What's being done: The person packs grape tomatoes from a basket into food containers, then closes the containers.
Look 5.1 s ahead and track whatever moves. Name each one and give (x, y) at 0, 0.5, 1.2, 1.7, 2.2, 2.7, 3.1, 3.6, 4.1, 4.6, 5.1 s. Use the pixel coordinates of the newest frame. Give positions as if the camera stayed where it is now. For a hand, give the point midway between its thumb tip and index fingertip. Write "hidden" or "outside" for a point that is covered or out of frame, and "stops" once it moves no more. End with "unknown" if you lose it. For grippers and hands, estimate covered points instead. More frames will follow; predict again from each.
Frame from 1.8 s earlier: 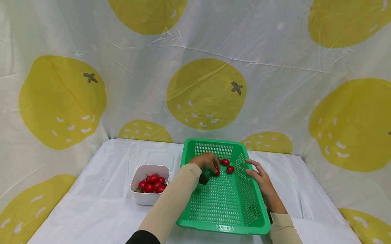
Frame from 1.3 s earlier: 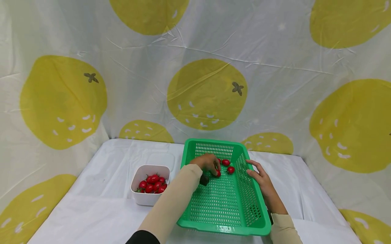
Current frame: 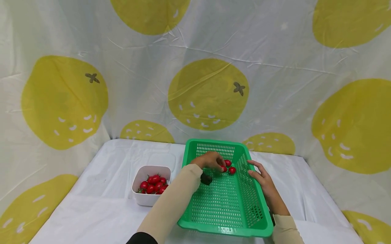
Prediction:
red grape tomato: (224, 169) (227, 165) (225, 159) (216, 155) (203, 153) (190, 152) (175, 155) (166, 163) (164, 171) (164, 174) (165, 179)
left hand: (228, 170) (231, 166) (230, 160) (220, 156) (208, 154) (194, 153) (180, 157) (169, 165) (167, 173) (169, 175) (168, 176)

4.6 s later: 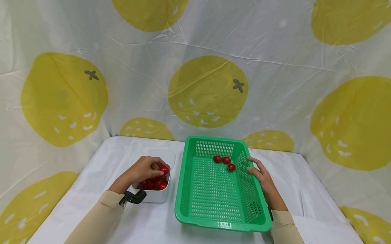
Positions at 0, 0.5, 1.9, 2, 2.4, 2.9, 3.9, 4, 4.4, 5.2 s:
left hand: (169, 171) (168, 172) (183, 162) (185, 161) (196, 157) (213, 155) (240, 156) (242, 156) (243, 157) (238, 165)

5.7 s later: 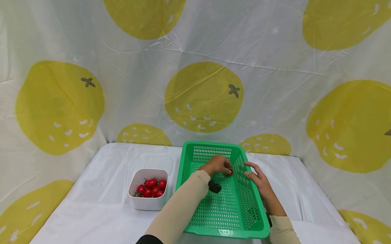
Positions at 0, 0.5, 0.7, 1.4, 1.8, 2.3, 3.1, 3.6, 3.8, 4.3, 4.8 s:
red grape tomato: (229, 173) (230, 174) (230, 174) (228, 177) (228, 178) (229, 177) (233, 168) (234, 165) (234, 163) (231, 162) (224, 160)
left hand: (236, 171) (236, 175) (235, 175) (234, 178) (233, 179) (234, 178) (239, 170) (240, 166) (239, 166) (236, 164) (230, 162)

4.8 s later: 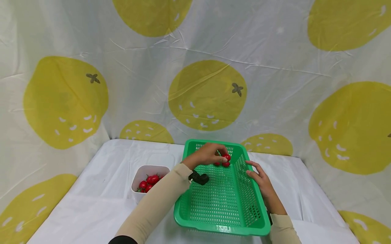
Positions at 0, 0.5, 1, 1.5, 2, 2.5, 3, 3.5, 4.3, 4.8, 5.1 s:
red grape tomato: (227, 158) (221, 152) (206, 148) (181, 146) (166, 152) (157, 161) (148, 167) (145, 169) (146, 178) stops
left hand: (232, 160) (226, 155) (210, 151) (186, 149) (171, 155) (161, 165) (152, 170) (150, 172) (149, 171) (149, 170) (151, 167)

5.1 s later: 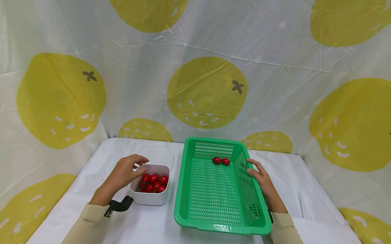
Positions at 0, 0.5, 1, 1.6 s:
left hand: (151, 167) (157, 162) (172, 151) (188, 142)

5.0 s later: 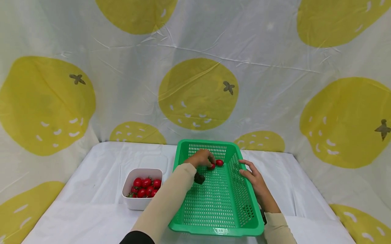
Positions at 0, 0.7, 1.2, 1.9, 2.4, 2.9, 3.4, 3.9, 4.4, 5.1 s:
red grape tomato: (211, 167) (211, 169) (213, 167) (217, 160) (214, 158) (210, 157) (192, 157) (169, 161) (155, 169) (148, 180)
left hand: (217, 165) (218, 169) (219, 167) (223, 159) (219, 157) (215, 156) (196, 156) (173, 162) (159, 170) (152, 180)

